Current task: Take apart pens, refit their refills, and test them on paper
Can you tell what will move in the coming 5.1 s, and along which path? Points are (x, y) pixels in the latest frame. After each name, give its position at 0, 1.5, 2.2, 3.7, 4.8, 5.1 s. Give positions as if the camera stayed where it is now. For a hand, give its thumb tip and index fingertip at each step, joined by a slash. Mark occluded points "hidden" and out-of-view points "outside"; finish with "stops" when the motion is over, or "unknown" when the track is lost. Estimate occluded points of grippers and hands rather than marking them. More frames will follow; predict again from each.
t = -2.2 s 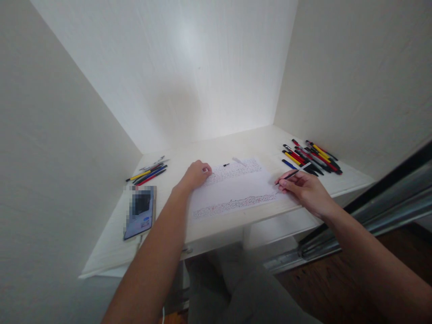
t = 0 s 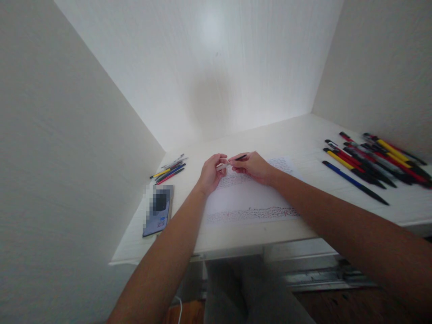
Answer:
black pen refill: (238, 158) (240, 158) (219, 149) (210, 151) (217, 154) (217, 155)
grey pen grip section: (222, 165) (237, 166) (219, 160) (211, 161) (218, 163) (218, 163)
left hand: (222, 156)/(225, 159) (238, 177)/(241, 166) (218, 159)/(223, 156) (221, 154)/(213, 164) (236, 166)/(221, 167) (235, 166)/(221, 167)
right hand: (228, 163)/(230, 163) (238, 145)/(235, 137) (258, 159)/(253, 157) (247, 167)/(245, 168) (239, 164)/(237, 168) (237, 164)/(237, 166)

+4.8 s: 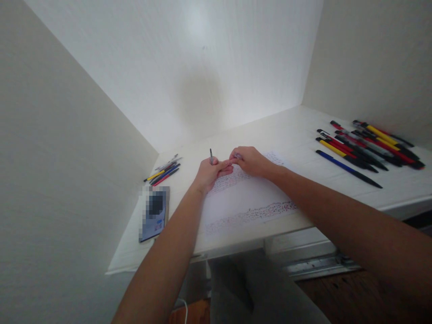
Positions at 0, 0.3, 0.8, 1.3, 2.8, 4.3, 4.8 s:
clear pen barrel: (238, 157) (239, 155) (240, 154) (241, 154) (243, 146) (248, 143) (252, 141)
black pen refill: (211, 151) (210, 152) (208, 151) (210, 152) (202, 148) hidden (220, 159)
small black pen plunger: hidden hidden (230, 161) hidden (225, 155) stops
left hand: (231, 162)/(216, 164) (230, 162)/(216, 164) (229, 162)/(215, 164) (230, 163)/(215, 165) (224, 157)/(210, 162) stops
right hand: (234, 159)/(233, 163) (232, 160)/(232, 162) (234, 161)/(234, 161) (234, 162)/(234, 161) (234, 147)/(237, 151) (243, 138)/(250, 142) (248, 137)/(255, 141)

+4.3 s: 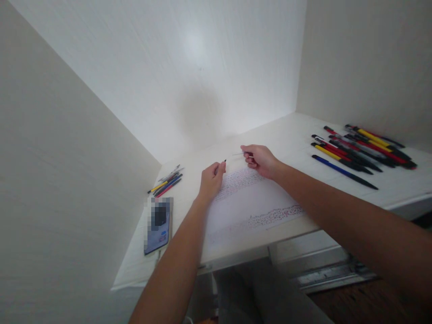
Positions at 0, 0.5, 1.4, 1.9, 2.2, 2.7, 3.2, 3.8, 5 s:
black pen refill: hidden (221, 167) (226, 160) (226, 159) hidden hidden hidden hidden hidden
grey pen grip section: hidden (216, 172) (215, 165) (218, 163) (222, 161) (228, 162) (228, 159) (227, 160) (226, 162)
left hand: (224, 163)/(224, 174) (225, 164)/(225, 174) (219, 163)/(217, 163) (215, 157)/(219, 165) (217, 157)/(220, 164) (223, 158)/(227, 167) (223, 159)/(221, 160) (226, 161)/(222, 162) (222, 158)/(225, 171)
right hand: (241, 147)/(248, 151) (245, 146)/(252, 149) (234, 155)/(235, 156) (230, 158)/(230, 155) (229, 159)/(229, 156) (235, 150)/(234, 156) (234, 149)/(235, 155) (233, 151)/(233, 157) (232, 153)/(233, 159)

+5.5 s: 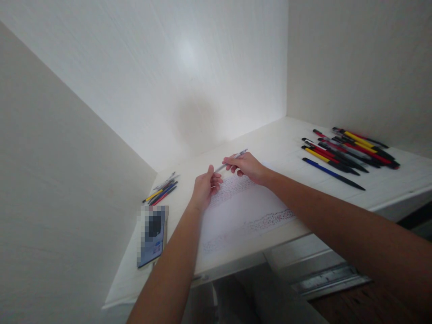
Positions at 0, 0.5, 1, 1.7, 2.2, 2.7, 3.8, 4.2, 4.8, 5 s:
clear pen barrel: (234, 157) (234, 159) (234, 156) (249, 152) (244, 158) (242, 165) (252, 199) (259, 207) stops
left hand: (213, 164)/(220, 176) (219, 168)/(221, 178) (218, 166)/(221, 176) (207, 164)/(216, 173) (208, 165)/(217, 175) (211, 166)/(219, 177) (213, 169)/(211, 182) (217, 172)/(211, 184) (222, 177)/(213, 186) (222, 178)/(212, 186)
right hand: (224, 160)/(225, 166) (224, 162)/(227, 169) (226, 154)/(225, 161) (252, 127)/(255, 150) (229, 144)/(241, 160) (234, 155)/(234, 168) (229, 215)/(234, 217) (240, 222)/(246, 229) stops

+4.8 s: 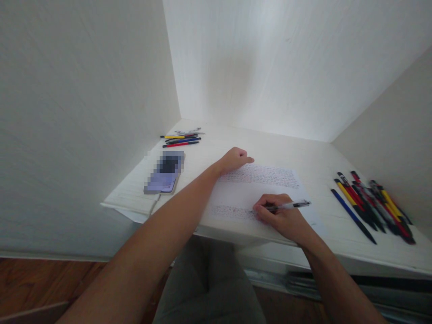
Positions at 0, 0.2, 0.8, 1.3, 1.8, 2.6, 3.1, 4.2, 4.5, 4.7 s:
clear pen barrel: (283, 206) (288, 205) (283, 177) stops
left hand: (254, 160)/(241, 163) (253, 161)/(240, 163) (250, 169)/(241, 164) (256, 175)/(244, 167) stops
right hand: (257, 207)/(259, 216) (257, 206)/(259, 215) (260, 171)/(259, 173) (257, 173)/(260, 181) (257, 173)/(258, 179) (257, 173)/(258, 180) (257, 173)/(259, 181) (258, 178)/(259, 184) stops

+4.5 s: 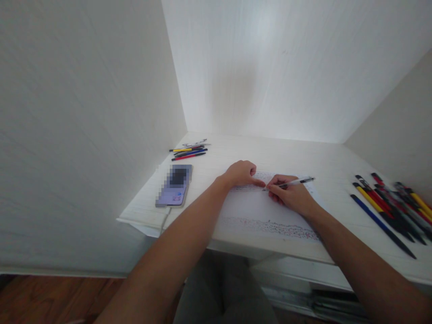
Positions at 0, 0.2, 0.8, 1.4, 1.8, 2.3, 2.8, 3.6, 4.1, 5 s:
right hand: (267, 186)/(269, 192) (268, 186)/(270, 192) (268, 186)/(270, 192) (268, 186)/(270, 192) (267, 186)/(270, 192) (268, 186)/(270, 193) (268, 186)/(270, 194) (270, 186)/(271, 193) (271, 187)/(271, 194) (274, 180)/(276, 188)

